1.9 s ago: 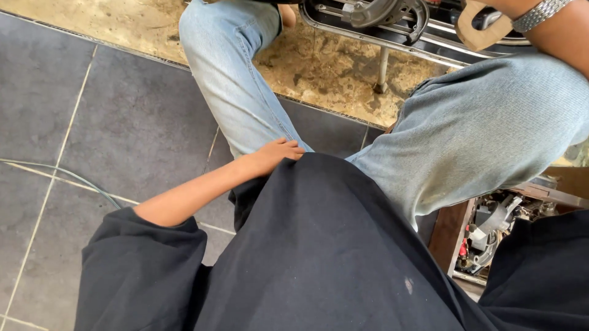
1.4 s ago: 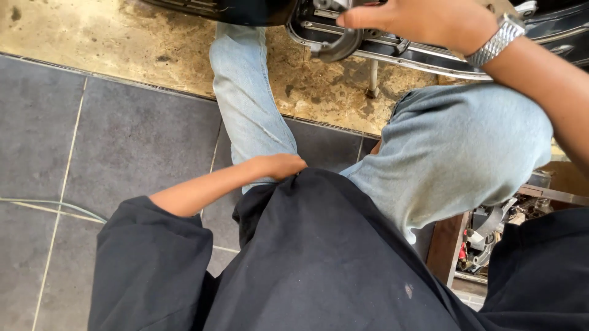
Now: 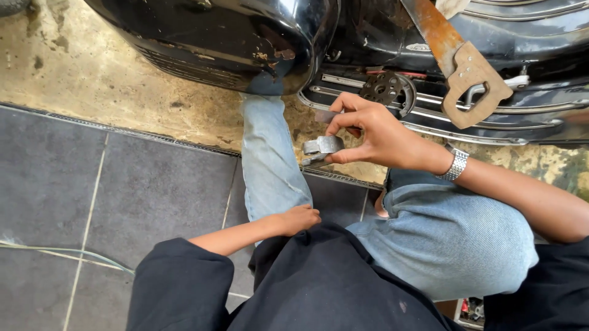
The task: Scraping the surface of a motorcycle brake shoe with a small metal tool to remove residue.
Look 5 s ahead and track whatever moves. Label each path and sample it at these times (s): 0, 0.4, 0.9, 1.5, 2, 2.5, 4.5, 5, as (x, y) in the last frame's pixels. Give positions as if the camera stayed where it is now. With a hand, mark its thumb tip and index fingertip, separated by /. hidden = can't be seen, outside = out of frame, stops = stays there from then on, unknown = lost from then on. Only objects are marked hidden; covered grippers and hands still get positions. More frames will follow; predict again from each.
left hand: (310, 226)/(311, 226) (326, 227)/(326, 227) (329, 214)/(337, 210) (318, 228)/(319, 226) (318, 220)/(318, 223) (317, 228)/(313, 222) (210, 192)/(193, 207) unknown

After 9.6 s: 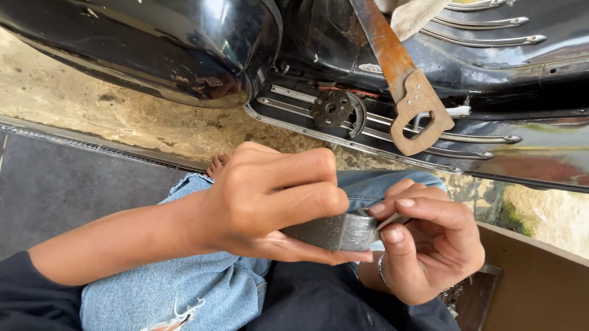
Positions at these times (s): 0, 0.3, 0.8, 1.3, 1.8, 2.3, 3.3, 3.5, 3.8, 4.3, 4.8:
curved grey brake shoe: (329, 232) (329, 230) (338, 231) (336, 223) (329, 196) (365, 176) (336, 235) (337, 234) (335, 237) (333, 233) (333, 232)
small flat scraping piece: (388, 221) (384, 213) (380, 213) (387, 204) (395, 137) (429, 176) (368, 227) (368, 225) (363, 226) stops
left hand: (366, 242)/(333, 211) (361, 231)/(324, 210) (363, 225)/(320, 219) (367, 220)/(322, 209) (334, 147)/(351, 166) (362, 211)/(373, 116) (356, 259)/(350, 221) (361, 264)/(353, 220) (360, 255)/(353, 220) (359, 266)/(347, 215) (365, 259)/(351, 213)
right hand: (392, 227)/(406, 206) (385, 219)/(403, 202) (379, 219)/(395, 202) (389, 210)/(403, 193) (392, 143)/(411, 126) (439, 175)/(473, 155) (377, 225)/(383, 216) (375, 221)/(378, 218) (371, 230)/(370, 221) (371, 221)/(368, 216) (363, 230)/(364, 224)

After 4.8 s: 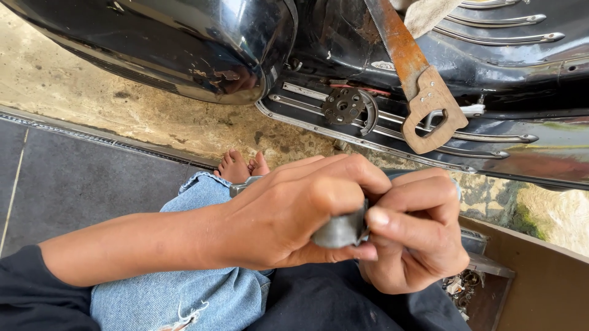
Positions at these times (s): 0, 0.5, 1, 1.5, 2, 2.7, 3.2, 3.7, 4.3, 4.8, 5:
curved grey brake shoe: (339, 227) (336, 226) (339, 229) (340, 230) (344, 246) (337, 228) (337, 228) (352, 215) (346, 233) (346, 243) (343, 239)
small flat scraping piece: (365, 225) (367, 217) (369, 222) (366, 235) (397, 239) (381, 223) (376, 217) (401, 204) (381, 228) (383, 228) (378, 232)
left hand: (370, 256)/(358, 208) (369, 258)/(351, 207) (372, 257)/(361, 211) (369, 263)/(359, 210) (360, 313)/(364, 223) (333, 265)/(365, 202) (345, 262)/(363, 201) (368, 252)/(353, 188) (375, 278)/(377, 218) (375, 282)/(391, 211) (374, 285)/(389, 214)
right hand: (369, 227)/(370, 220) (370, 216)/(374, 216) (374, 222)/(377, 221) (372, 238)/(373, 230) (406, 237)/(430, 230) (388, 220)/(407, 219) (380, 220)/(392, 218) (402, 214)/(431, 198) (384, 231)/(400, 209) (381, 233)/(399, 217) (381, 237)/(398, 217)

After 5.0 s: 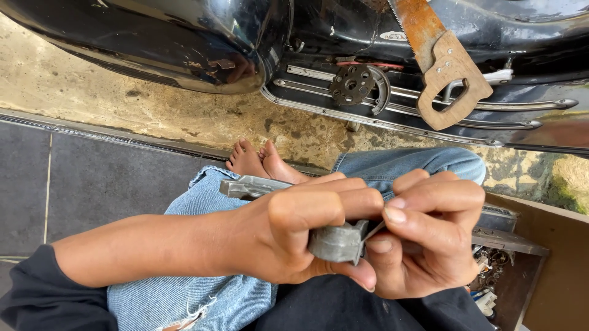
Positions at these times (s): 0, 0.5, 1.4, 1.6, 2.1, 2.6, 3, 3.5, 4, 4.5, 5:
curved grey brake shoe: (335, 240) (337, 241) (339, 221) (339, 219) (334, 220) (332, 223) (331, 226) (330, 226) (319, 217) (335, 231) (335, 231)
small flat scraping piece: (375, 231) (376, 229) (364, 211) (365, 204) (358, 212) (355, 211) (359, 214) (361, 214) (355, 211) (360, 227) (363, 229)
left hand: (368, 289)/(384, 212) (366, 289)/(364, 227) (363, 271)/(325, 204) (365, 268)/(322, 202) (361, 274)/(321, 210) (352, 278)/(313, 210) (348, 284)/(311, 216) (345, 287)/(309, 216) (341, 264)/(303, 202) (366, 282)/(313, 211) (374, 276)/(377, 212)
right hand: (378, 236)/(395, 214) (378, 230)/(394, 215) (368, 209)/(385, 199) (370, 201)/(387, 191) (362, 210)/(382, 197) (361, 209)/(380, 194) (365, 210)/(387, 199) (365, 212)/(385, 202) (359, 211)/(377, 196) (363, 224)/(380, 214) (366, 225)/(383, 215)

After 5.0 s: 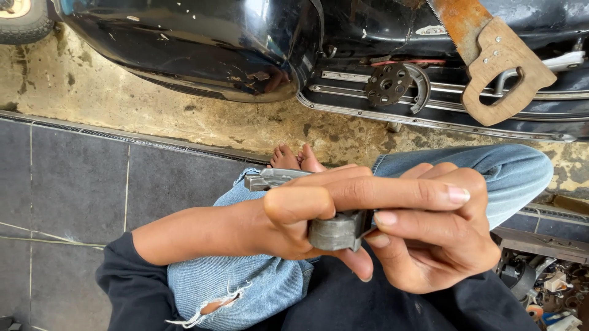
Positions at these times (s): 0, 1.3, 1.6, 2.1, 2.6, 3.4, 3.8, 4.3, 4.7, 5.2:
curved grey brake shoe: (335, 231) (333, 231) (339, 224) (334, 227) (337, 228) (339, 229) (336, 227) (340, 231) (342, 237) (344, 242)
small flat scraping piece: (368, 230) (365, 227) (370, 219) (367, 224) (367, 233) (369, 236) (362, 241) (373, 237) (371, 244) (366, 258)
left hand: (373, 276)/(375, 214) (380, 253)/(425, 197) (373, 273)/(402, 198) (373, 273)/(407, 193) (375, 272)/(411, 199) (396, 259)/(436, 199) (359, 277)/(324, 215) (343, 278)/(319, 209) (346, 284)/(319, 217) (376, 295)/(373, 228)
right hand: (372, 227)/(387, 217) (368, 225)/(383, 215) (375, 219)/(389, 205) (372, 222)/(386, 212) (374, 227)/(386, 220) (376, 233)/(384, 226) (371, 236)/(378, 229) (382, 235)/(395, 231) (375, 241)/(389, 236) (373, 254)/(380, 247)

